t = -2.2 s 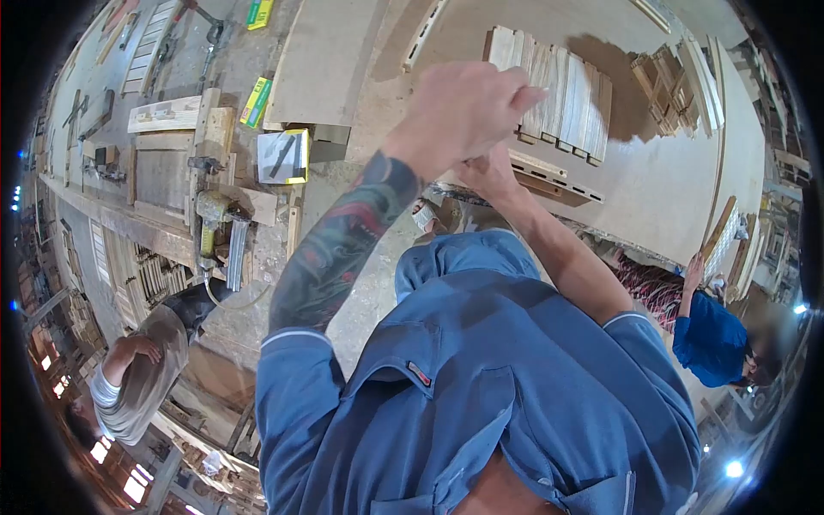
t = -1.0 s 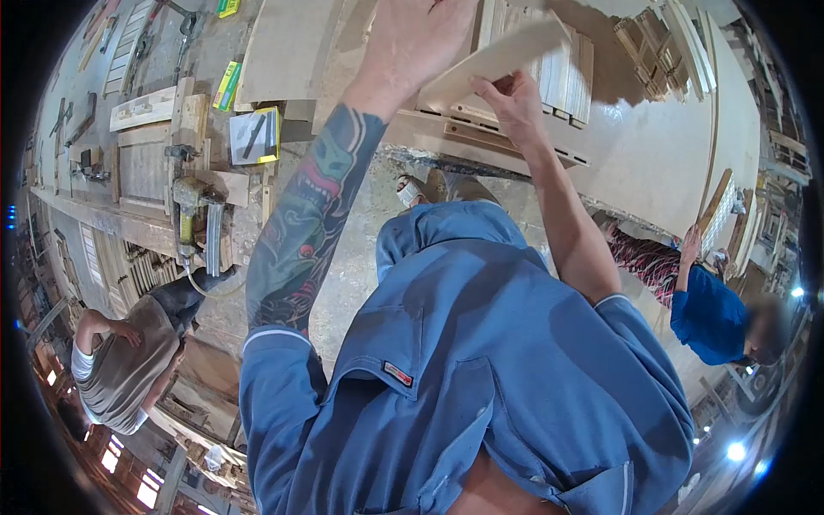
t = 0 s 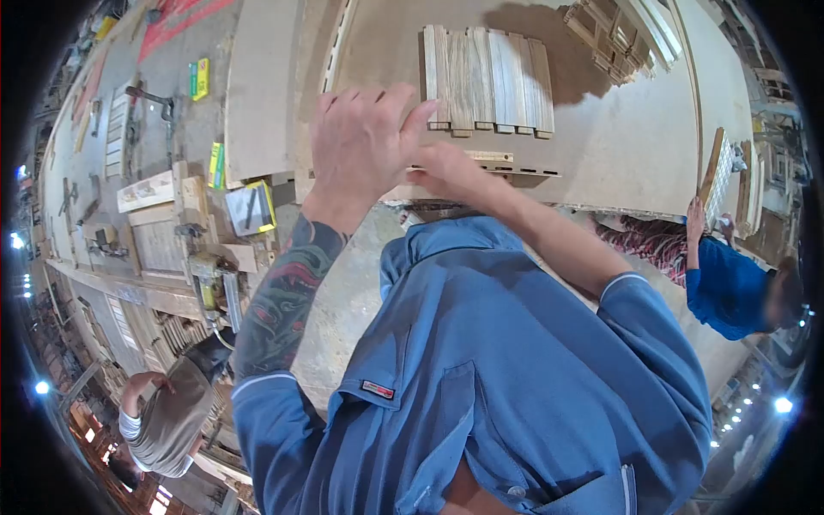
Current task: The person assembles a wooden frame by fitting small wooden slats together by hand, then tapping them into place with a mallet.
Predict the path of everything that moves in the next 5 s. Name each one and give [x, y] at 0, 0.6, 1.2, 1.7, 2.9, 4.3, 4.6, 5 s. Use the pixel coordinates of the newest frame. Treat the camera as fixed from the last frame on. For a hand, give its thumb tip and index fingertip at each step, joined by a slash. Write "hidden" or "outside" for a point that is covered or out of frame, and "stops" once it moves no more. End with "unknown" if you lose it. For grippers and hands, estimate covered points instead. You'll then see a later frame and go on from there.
pale wooden slat: [438, 75] [454, 75] [425, 168] hidden hidden hidden hidden hidden
pale wooden slat: hidden hidden hidden [500, 85] [500, 85] [511, 133] [528, 147] hidden
left hand: [438, 115]/[406, 97] [437, 113]/[408, 104] [416, 101]/[411, 84] [418, 98]/[407, 81] [456, 108]/[427, 112] [525, 116]/[497, 110] [529, 124]/[490, 134] [558, 144]/[533, 144]
right hand: [414, 170]/[404, 155] [429, 111]/[435, 100] [419, 177]/[419, 162] [429, 121]/[424, 95] [470, 167]/[465, 152] [487, 169]/[487, 159] [492, 167]/[491, 156] [457, 203]/[449, 186]

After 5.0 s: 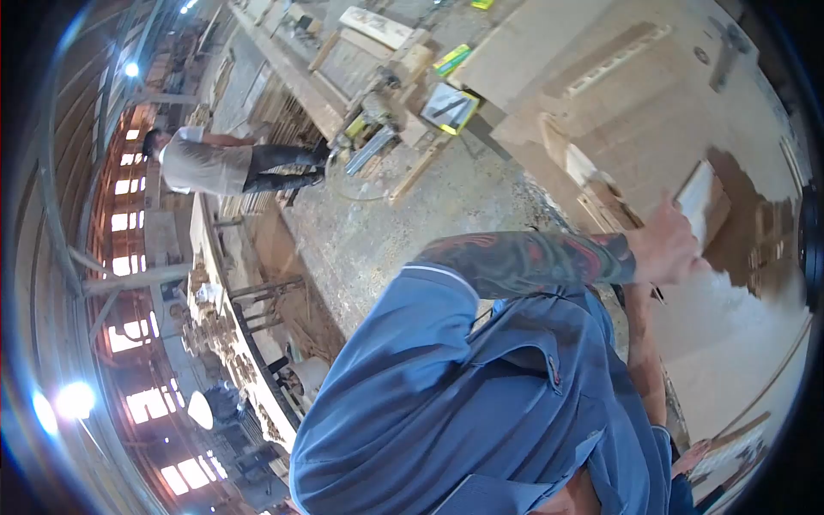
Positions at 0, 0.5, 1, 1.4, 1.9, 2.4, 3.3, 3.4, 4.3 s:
whitish wooden slat: hidden [692, 203] [691, 177] [679, 182] [679, 182] [679, 182] [674, 207] [676, 233] [676, 291]
tan wooden slat: hidden [723, 214] [723, 214] [710, 213] [696, 276] [667, 271] [685, 286] [681, 286] [672, 291]
left hand: [690, 266]/[675, 252] [700, 255]/[688, 221] [702, 247]/[690, 222] [705, 251]/[687, 227] [700, 250]/[688, 230] [712, 242]/[695, 226] [667, 271]/[673, 256] [668, 261]/[675, 252] [664, 272]/[669, 257]
right hand: [594, 242]/[600, 227] [677, 228]/[695, 219] [659, 196]/[684, 190] [678, 224]/[699, 228] [669, 262]/[671, 252] [644, 264]/[650, 257] [666, 239]/[676, 237] [674, 253]/[679, 258] [658, 288]/[662, 284]

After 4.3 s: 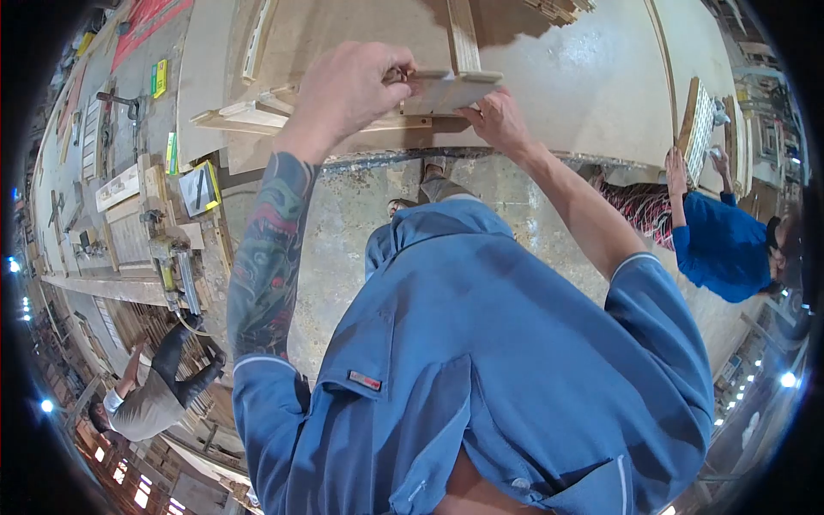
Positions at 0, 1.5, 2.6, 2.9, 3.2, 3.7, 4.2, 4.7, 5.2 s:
tan wooden slat: [431, 90] [430, 89] [386, 94] [389, 95] [428, 92] stops
tan wooden slat: hidden [377, 78] [347, 100] [344, 92] [376, 92] [385, 88] [380, 97] outside [530, 80]
left hand: [411, 89]/[404, 75] [311, 80]/[332, 43] [298, 89]/[300, 65] [292, 93]/[295, 64] [293, 91]/[292, 73] [296, 91]/[294, 74] [295, 97]/[292, 81] [305, 106]/[297, 77] [344, 103]/[337, 89]
right hand: [460, 109]/[460, 102] outside/[389, 12] [329, 77]/[334, 57] [336, 75]/[337, 53] [355, 74]/[357, 55] [380, 74]/[385, 60] [370, 83]/[380, 68] outside [518, 48]/[517, 24]

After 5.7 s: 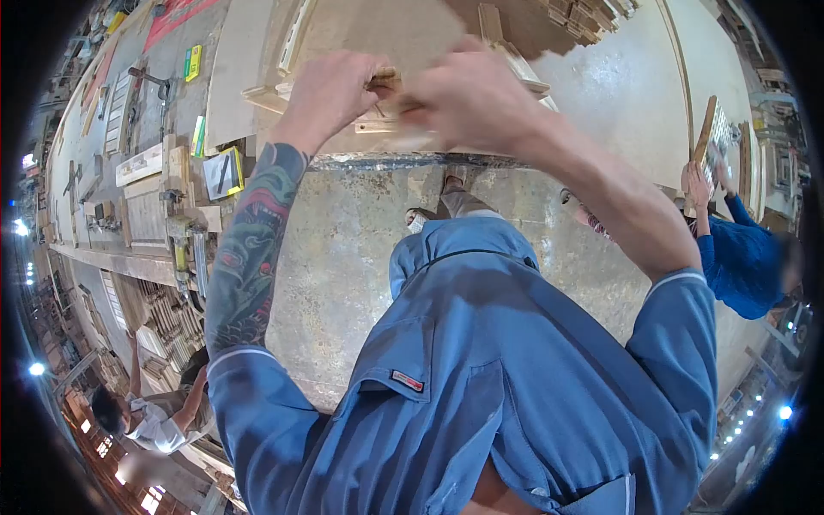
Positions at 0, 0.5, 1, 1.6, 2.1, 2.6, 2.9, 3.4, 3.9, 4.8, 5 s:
long slotted wooden rail: [380, 118] [380, 118] [380, 118] [380, 118] [380, 118] [380, 118] [380, 118] [380, 118] [380, 118] [320, 20] [251, 26]
brown wooden slat: [491, 26] [491, 26] [491, 26] [491, 26] [491, 26] [491, 26] [491, 26] [489, 34] [538, 78] [453, 118] [407, 73]
whitish wooden slat: [507, 104] [507, 104] [507, 104] [507, 104] [507, 104] [507, 104] [507, 104] [507, 104] [507, 104] [397, 103] [366, 76]
tan wooden slat: [412, 106] [448, 83] [432, 91] [429, 89] [429, 89] [429, 89] [429, 89] [429, 89] [429, 89] [339, 110] [305, 109]
tan wooden slat: [525, 75] [525, 75] [542, 93] [551, 104] [485, 74] [463, 91] [456, 91] hidden hidden [363, 103] [335, 92]
left hand: [378, 88]/[378, 77] [367, 95]/[385, 66] [373, 92]/[388, 57] [400, 108]/[392, 73] [395, 99]/[384, 70] [389, 98]/[388, 74] [390, 91]/[387, 71] [343, 94]/[340, 76] [394, 99]/[390, 74] [247, 148]/[260, 127] [280, 177]/[289, 147]
right hand: [410, 109]/[416, 95] [454, 61]/[466, 54] [432, 89]/[437, 76] [547, 115]/[562, 111] [503, 54]/[505, 44] [476, 82]/[479, 71] [483, 96]/[482, 88] [481, 61]/[512, 47] [498, 108]/[497, 102] [452, 104]/[438, 89] [420, 45]/[401, 32]

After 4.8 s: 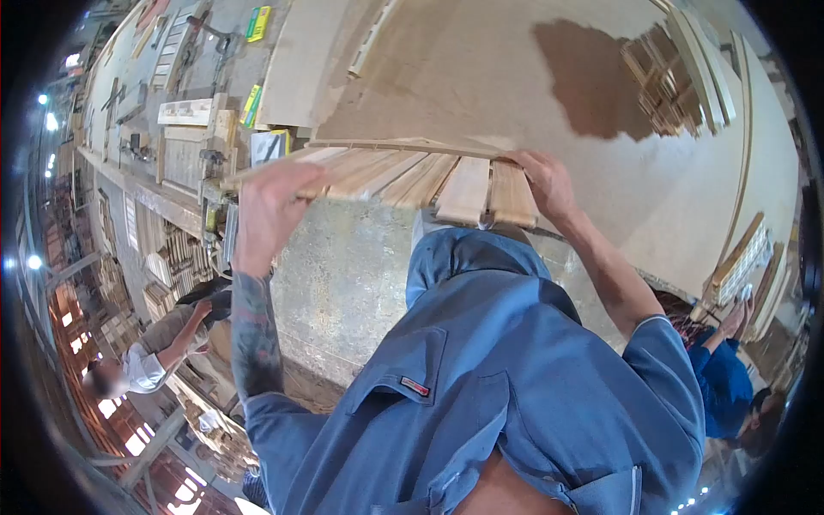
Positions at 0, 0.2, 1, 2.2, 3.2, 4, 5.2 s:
long slotted wooden rail: [412, 147] [362, 102] outside outside hidden hidden hidden
brown wooden slat: [511, 193] [471, 139] outside hidden hidden hidden hidden
whitish wooden slat: [463, 189] [432, 143] outside hidden hidden hidden hidden
tan wooden slat: [406, 180] [370, 159] outside hidden hidden hidden hidden
tan wooden slat: [431, 182] [413, 157] outside hidden hidden hidden hidden
left hand: [304, 187]/[321, 170] [331, 211]/[345, 186] outside [524, 90]/[494, 66] [542, 102]/[514, 82] [609, 167]/[606, 145] [735, 247]/[728, 235]
right hand: [515, 175]/[507, 156] [503, 99]/[488, 77] [523, 157]/[557, 141] [712, 271]/[711, 293] [733, 258]/[746, 282] [738, 263]/[740, 283] [735, 269]/[731, 268]

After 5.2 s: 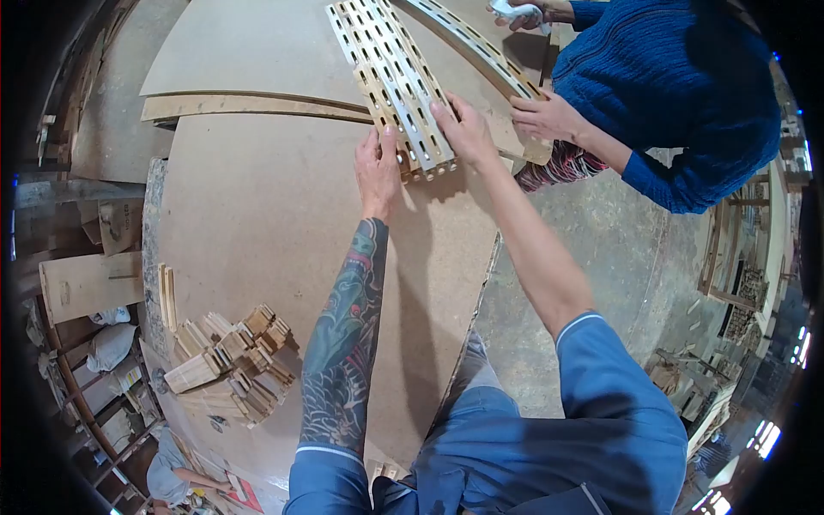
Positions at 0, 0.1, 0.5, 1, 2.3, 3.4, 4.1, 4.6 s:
bundle of slotted wooden rails: [393, 84] [382, 92] [356, 247] [368, 261] stops
long slotted wooden rail: [364, 84] [355, 93] [339, 243] [328, 231] [287, 510] [401, 457] stops
stack of wooden slats: [211, 398] [211, 398] [211, 398] [211, 398] [211, 398] [211, 398] [274, 472] [302, 469]
stack of wooden slats: [196, 371] [196, 371] [196, 371] [196, 371] [196, 371] [189, 369] [260, 465] [292, 449]
left hand: [390, 131]/[382, 127] [375, 145]/[365, 140] [381, 332]/[362, 316] [369, 343]/[352, 335] outside [213, 421]/[229, 410] [257, 481]/[264, 464] [309, 465]/[303, 468]
right hand: [434, 108]/[440, 97] [419, 134]/[429, 112] [414, 312]/[419, 273] [469, 334]/[469, 311] [394, 490]/[381, 479] [181, 346]/[195, 313] [290, 474]/[274, 448] [308, 458]/[303, 441]

